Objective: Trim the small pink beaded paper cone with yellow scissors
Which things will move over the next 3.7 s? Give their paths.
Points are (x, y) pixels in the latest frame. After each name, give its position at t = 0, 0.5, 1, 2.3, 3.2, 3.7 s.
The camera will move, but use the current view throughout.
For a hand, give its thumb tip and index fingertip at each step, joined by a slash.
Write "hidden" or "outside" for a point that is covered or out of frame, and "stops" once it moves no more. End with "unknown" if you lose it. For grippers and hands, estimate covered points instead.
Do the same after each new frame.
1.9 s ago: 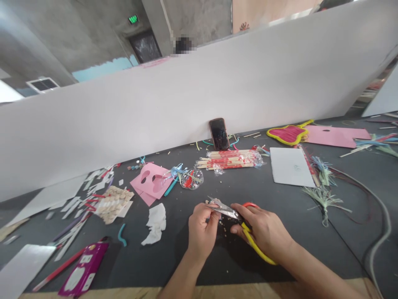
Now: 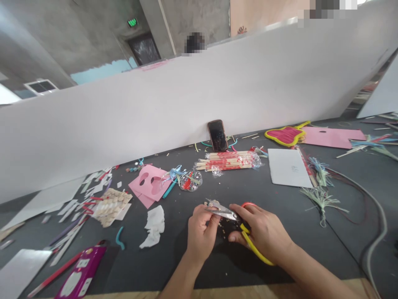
right hand: (230, 233)/(231, 207) (234, 225)/(235, 217) (230, 232)/(232, 208) (231, 230)/(231, 208) (228, 243)/(231, 207) (233, 226)/(232, 213)

